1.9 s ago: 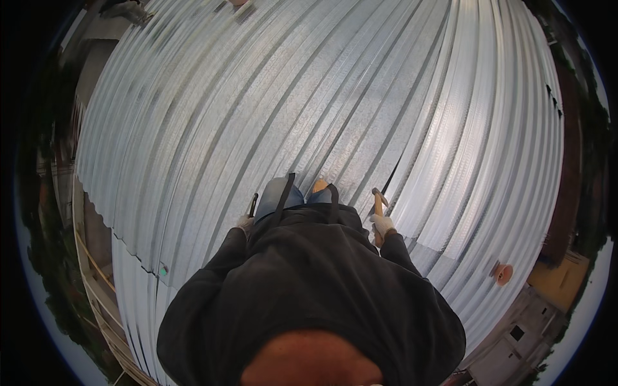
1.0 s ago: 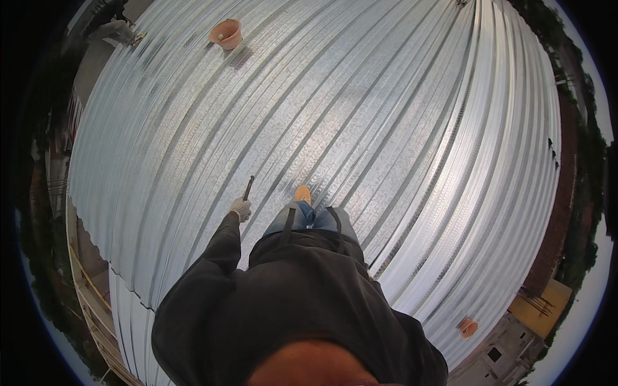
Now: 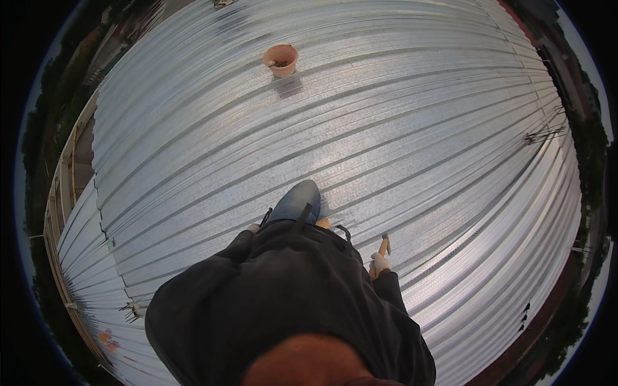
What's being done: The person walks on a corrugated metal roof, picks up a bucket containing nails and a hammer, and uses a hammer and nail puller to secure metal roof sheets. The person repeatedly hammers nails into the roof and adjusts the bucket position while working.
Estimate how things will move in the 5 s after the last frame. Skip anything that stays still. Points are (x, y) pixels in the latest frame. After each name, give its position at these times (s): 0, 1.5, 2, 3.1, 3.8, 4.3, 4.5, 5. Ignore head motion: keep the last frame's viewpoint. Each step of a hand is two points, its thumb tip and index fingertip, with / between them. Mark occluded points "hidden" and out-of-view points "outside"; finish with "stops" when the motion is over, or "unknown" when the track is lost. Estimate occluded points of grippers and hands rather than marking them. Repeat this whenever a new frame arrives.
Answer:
wooden-handled hammer: (382, 251) hidden (406, 69) outside (262, 9) (268, 11) (270, 11) (292, 13)
metal nail-puller pincers: (265, 219) (315, 143) (321, 108) outside outside outside outside outside
left hand: (269, 226)/(266, 229) (324, 148)/(325, 155) (329, 110)/(327, 118) outside/(290, 1) (256, 6)/(256, 14) (259, 11)/(261, 17) (261, 12)/(263, 15) (281, 15)/(282, 19)
right hand: (372, 254)/(371, 260) (407, 117)/(410, 123) (402, 72)/(407, 77) outside/(284, 2) outside outside outside/(276, 0) outside/(310, 2)

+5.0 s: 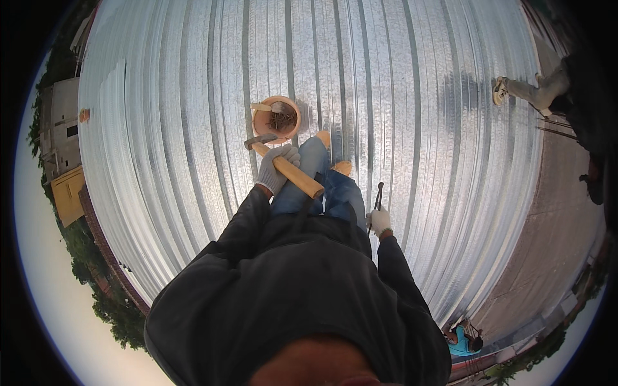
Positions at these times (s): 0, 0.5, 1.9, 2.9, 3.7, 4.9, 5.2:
wooden-handled hammer: (283, 166) (251, 156) (244, 133) (246, 130) (252, 128) (228, 164) (218, 167)
metal nail-puller pincers: (377, 205) (377, 185) (420, 81) (419, 94) (302, 108) (309, 99) (313, 98)
orange bucket of nails: (276, 120) (276, 120) (274, 123) (274, 123) (277, 120) (249, 149) (246, 145)
left hand: (280, 148)/(289, 146) (256, 149)/(256, 153) (235, 131)/(238, 133) (239, 126)/(240, 129) (252, 119)/(250, 121) (232, 155)/(230, 159) (222, 164)/(216, 170)
right hand: (374, 213)/(372, 205) (377, 195)/(377, 186) (421, 82)/(424, 81) (417, 96)/(416, 101) (314, 107)/(311, 105) (315, 111)/(310, 104) (319, 111)/(315, 102)

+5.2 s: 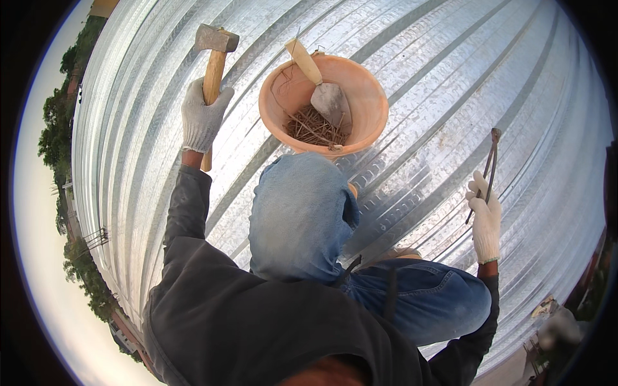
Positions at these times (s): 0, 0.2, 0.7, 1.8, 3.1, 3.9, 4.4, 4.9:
wooden-handled hammer: (210, 89) (260, 106) (276, 123) (213, 196) (213, 196) hidden hidden hidden
metal nail-puller pincers: (487, 172) (479, 165) (487, 176) (478, 178) (467, 173) (443, 202) (432, 203) (436, 209)
orange bucket of nails: (323, 105) (323, 105) (323, 105) (224, 137) (180, 118) (260, 147) stops
left hand: (231, 88)/(212, 88) (269, 112)/(266, 82) (280, 151)/(293, 132) (201, 122)/(201, 118) (160, 125)/(160, 116) (368, 93)/(373, 71) (386, 122)/(401, 98) (372, 122)/(400, 106)
right hand: (476, 200)/(476, 176) (470, 190)/(470, 168) (476, 204)/(478, 180) (465, 206)/(464, 186) (462, 200)/(453, 191) (431, 214)/(431, 205) (420, 221)/(416, 216) (426, 221)/(421, 216)

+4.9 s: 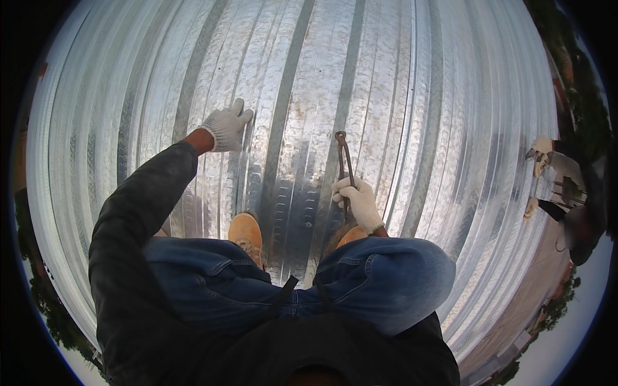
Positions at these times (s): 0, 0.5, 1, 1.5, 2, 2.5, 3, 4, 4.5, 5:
metal nail-puller pincers: (346, 172) (352, 164) (429, 106) (423, 124) (422, 133) (504, 165) (508, 160) (507, 161) (511, 140) (480, 156)
left hand: (232, 146)/(247, 112) (237, 134)/(245, 115) (238, 140)/(242, 117) (237, 142)/(239, 117) (242, 136)/(247, 113) (455, 141)/(450, 112) (451, 141)/(448, 111) (451, 143)/(446, 112) (450, 144)/(444, 114) (458, 139)/(453, 116)
right hand: (344, 190)/(336, 189) (352, 181)/(346, 178) (425, 117)/(420, 113) (410, 136)/(407, 131) (416, 145)/(413, 139) (504, 179)/(504, 178) (509, 168)/(508, 169) (506, 166)/(508, 172) (509, 139)/(508, 148) (477, 159)/(466, 165)

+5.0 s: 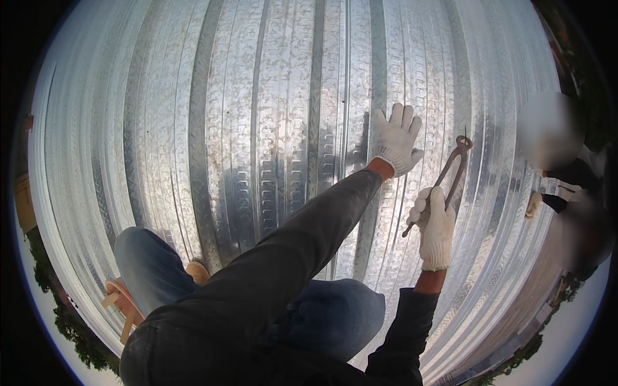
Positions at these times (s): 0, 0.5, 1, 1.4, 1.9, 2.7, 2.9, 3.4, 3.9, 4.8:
metal nail-puller pincers: (444, 181) (292, 197) (139, 225) (200, 256) (369, 131) (353, 140) (306, 121) (272, 89) (266, 91) (162, 219)
left hand: (422, 151)/(414, 120) (282, 128)/(310, 129) (84, 223)/(91, 193) (126, 296)/(126, 294) (115, 288)/(102, 289) (189, 223)/(173, 208) (189, 224)/(173, 209) (188, 223)/(172, 210) (192, 224)/(177, 210) (139, 220)/(155, 197)
right hand: (438, 186)/(423, 195) (287, 208)/(279, 222) (142, 263)/(166, 223) (205, 267)/(222, 267) (358, 147)/(369, 159) (345, 148)/(358, 156) (314, 136)/(317, 127) (285, 84)/(292, 82) (281, 86)/(289, 82) (165, 232)/(190, 244)

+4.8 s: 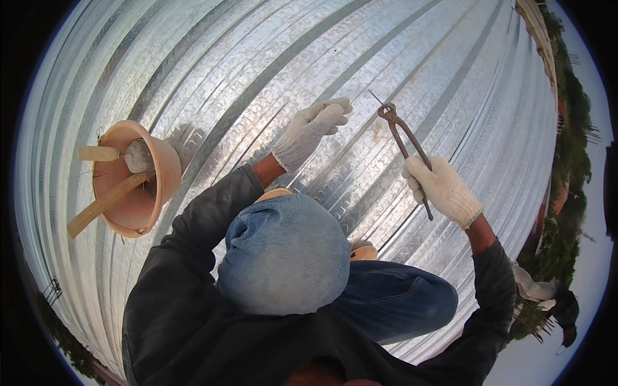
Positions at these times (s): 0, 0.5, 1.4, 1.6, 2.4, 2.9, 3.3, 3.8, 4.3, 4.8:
metal nail-puller pincers: (409, 150) (341, 190) (414, 171) (415, 174) (449, 182) (449, 184) (450, 151) (423, 139) (423, 132) (405, 121)
orange bucket of nails: (134, 178) (134, 178) (134, 178) (134, 178) (134, 178) (134, 178) (134, 178) (116, 149) (100, 186) (102, 217)
left hand: (331, 113)/(339, 108) (134, 145)/(138, 131) (134, 146)/(117, 134) (283, 122)/(285, 96) (332, 154)/(342, 138) (337, 155)/(340, 147) (333, 152)/(337, 137) (115, 146)/(102, 132) (108, 201)/(99, 205) (125, 218)/(121, 224)
right hand: (413, 162)/(416, 183) (353, 201)/(331, 198) (414, 177)/(403, 177) (418, 181)/(409, 183) (442, 188)/(438, 196) (447, 180)/(442, 187) (454, 164)/(453, 163) (424, 149)/(423, 154) (424, 139)/(424, 146) (409, 131)/(409, 136)

